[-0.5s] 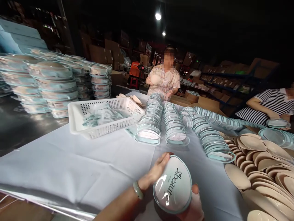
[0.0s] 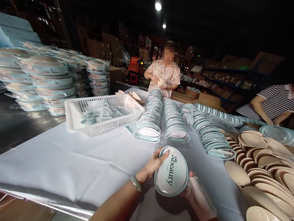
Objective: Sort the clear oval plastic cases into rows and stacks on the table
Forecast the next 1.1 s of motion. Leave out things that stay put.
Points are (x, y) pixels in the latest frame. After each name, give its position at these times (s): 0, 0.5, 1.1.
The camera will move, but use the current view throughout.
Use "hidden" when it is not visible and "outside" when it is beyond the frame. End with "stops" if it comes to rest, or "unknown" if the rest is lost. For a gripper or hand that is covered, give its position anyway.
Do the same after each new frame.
stack of clear oval cases with mint trim: (171, 171) (180, 171) (179, 158)

